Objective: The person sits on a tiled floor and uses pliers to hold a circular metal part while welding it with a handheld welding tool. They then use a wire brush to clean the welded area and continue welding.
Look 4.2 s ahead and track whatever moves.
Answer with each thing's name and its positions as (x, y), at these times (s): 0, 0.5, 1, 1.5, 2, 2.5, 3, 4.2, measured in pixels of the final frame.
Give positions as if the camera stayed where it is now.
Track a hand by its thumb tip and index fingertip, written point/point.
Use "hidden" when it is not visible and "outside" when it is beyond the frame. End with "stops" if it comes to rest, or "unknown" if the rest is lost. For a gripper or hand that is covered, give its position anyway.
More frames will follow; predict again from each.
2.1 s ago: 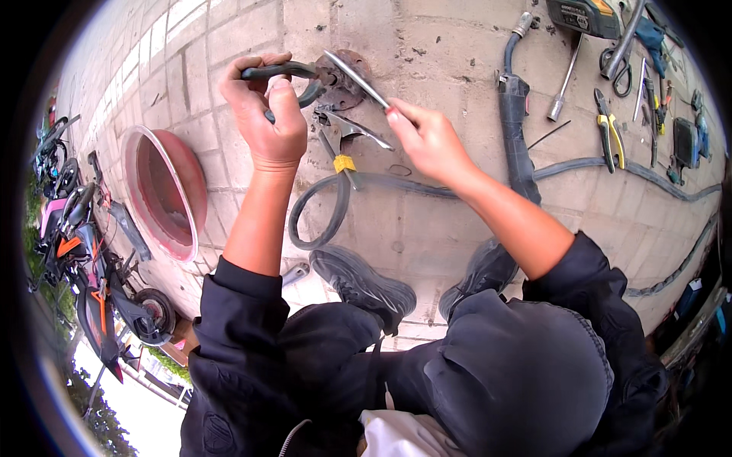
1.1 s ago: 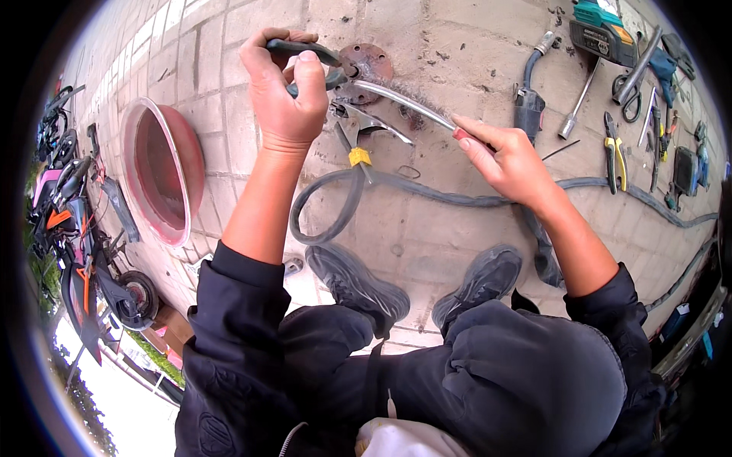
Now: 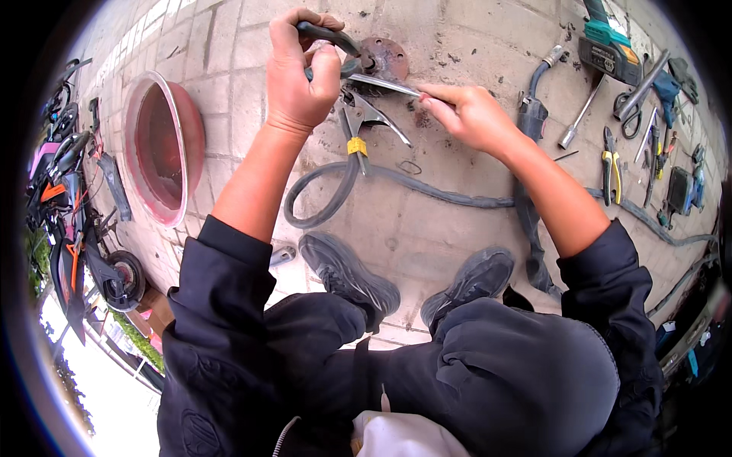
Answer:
wire brush with red handle: (400, 88) (478, 76) (524, 51) outside stops
dark green-handled pliers: (341, 54) (337, 56) (337, 57) (343, 53) (339, 57) (329, 43) (338, 30) (303, 33)
rusty circular metal flange: (379, 66) (373, 69) (371, 72) (377, 70) (377, 70) (373, 76) (373, 60) (342, 53)
ground clamp with yellow tape and cable: (359, 121) (359, 121) (359, 121) (359, 121) (359, 121) (410, 99) (416, 68) outside
black welding torch: (530, 118) (530, 118) (530, 118) (530, 118) (547, 143) (562, 181) (582, 191) (562, 129)
left hand: (322, 50)/(316, 20) (319, 51)/(313, 20) (323, 50)/(314, 20) (324, 47)/(314, 20) (345, 77)/(325, 17) (365, 39)/(296, 25) (362, 16)/(297, 15) (303, 6)/outside
right hand: (428, 105)/(421, 94) (499, 104)/(494, 91) (543, 80)/(540, 69) (529, 148)/(559, 131) (535, 171)/(537, 163) (551, 200)/(543, 194) (563, 210)/(557, 199) (543, 163)/(542, 122)

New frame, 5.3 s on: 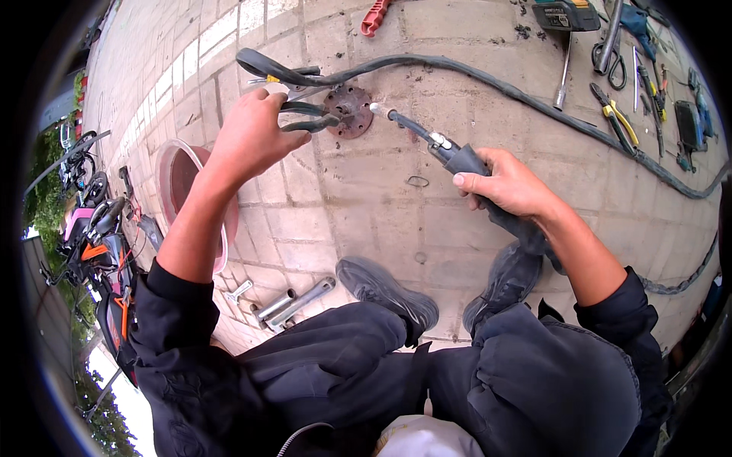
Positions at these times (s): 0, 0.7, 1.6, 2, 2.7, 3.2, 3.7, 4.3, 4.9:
dark green-handled pliers: (309, 117) (331, 123) stops
ground clamp with yellow tape and cable: (292, 79) (324, 66) stops
black welding torch: (460, 160) (445, 150) (447, 146) (439, 143) (455, 136) (450, 135) (441, 142) (438, 144) (436, 149)
left hand: (300, 133)/(283, 103) (297, 130)/(296, 113) (309, 146)/(302, 108) (310, 146)/(303, 111) (309, 145)/(302, 110) (312, 143)/(304, 109) (309, 128)/(322, 65) (303, 127)/(323, 64) (307, 131)/(322, 72)
right hand: (454, 171)/(464, 178) (434, 149)/(447, 165) (438, 148)/(444, 159) (433, 138)/(437, 153) (443, 147)/(448, 139) (440, 146)/(448, 139) (433, 154)/(440, 147) (432, 154)/(441, 147) (431, 142)/(437, 160)

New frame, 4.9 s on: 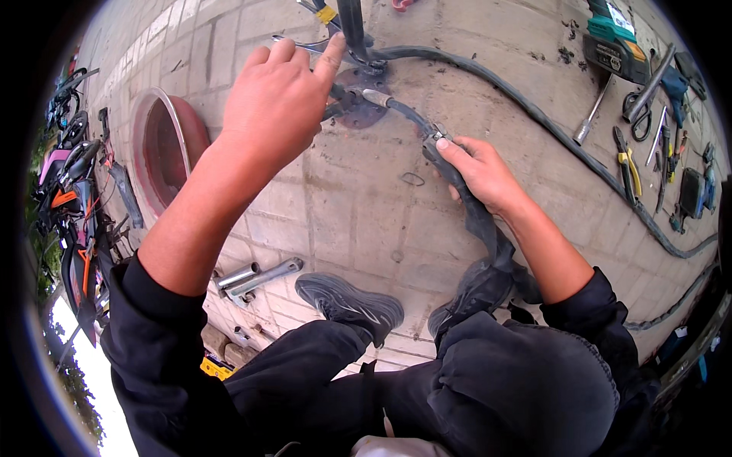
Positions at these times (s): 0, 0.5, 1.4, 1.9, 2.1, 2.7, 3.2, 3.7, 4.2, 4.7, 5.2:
right hand: (439, 141)/(438, 160) (437, 135)/(436, 151) (428, 144)/(432, 153) (438, 131)/(437, 151) (446, 128)/(439, 151) (436, 142)/(437, 156) (432, 143)/(433, 156) (438, 146)/(438, 161) (428, 146)/(431, 158) stops

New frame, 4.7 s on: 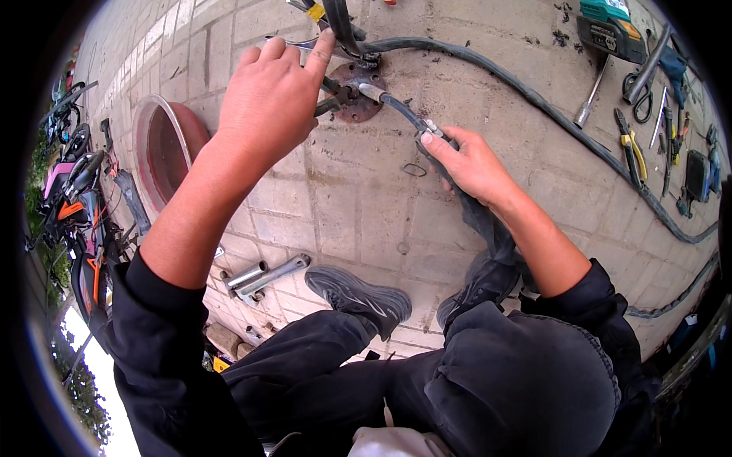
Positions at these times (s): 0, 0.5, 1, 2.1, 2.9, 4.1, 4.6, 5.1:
dark green-handled pliers: (328, 96) (328, 96) (329, 96) (327, 97) (327, 96) (319, 94) (317, 75) (325, 94)
black welding torch: (437, 138) (436, 136) (443, 141) (436, 138) (451, 127) (629, 285) hidden (506, 240)
left hand: (299, 102)/(326, 34) (293, 99)/(326, 35) (297, 112)/(324, 33) (301, 112)/(326, 31) (299, 111)/(326, 32) (297, 113)/(302, 38) (302, 100)/(322, 25) (296, 110)/(322, 32)
right hand: (423, 138)/(428, 152) (423, 137)/(428, 150) (430, 144)/(432, 153) (422, 138)/(427, 148) (435, 133)/(440, 135) (612, 301)/(621, 278) unknown

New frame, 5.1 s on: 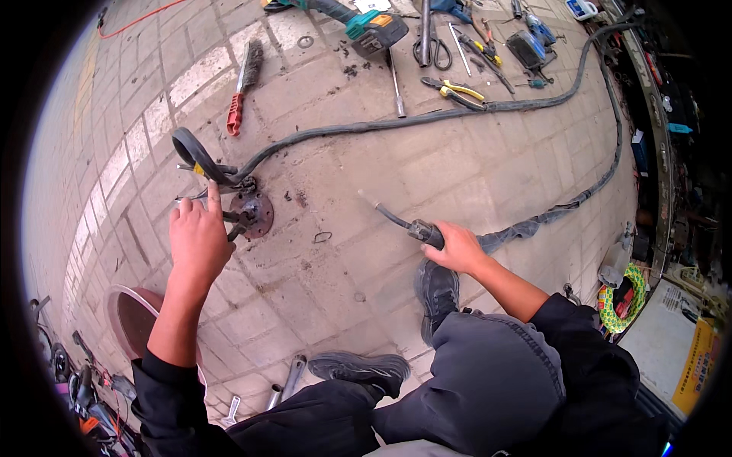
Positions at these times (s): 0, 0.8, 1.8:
black welding torch: (426, 233) (423, 229) (418, 258)
left hand: (223, 245)/(208, 182) (226, 252)/(207, 195) (443, 277)/(439, 261)
right hand: (424, 249)/(432, 228) (426, 246)/(431, 219) (461, 105)/(472, 88)

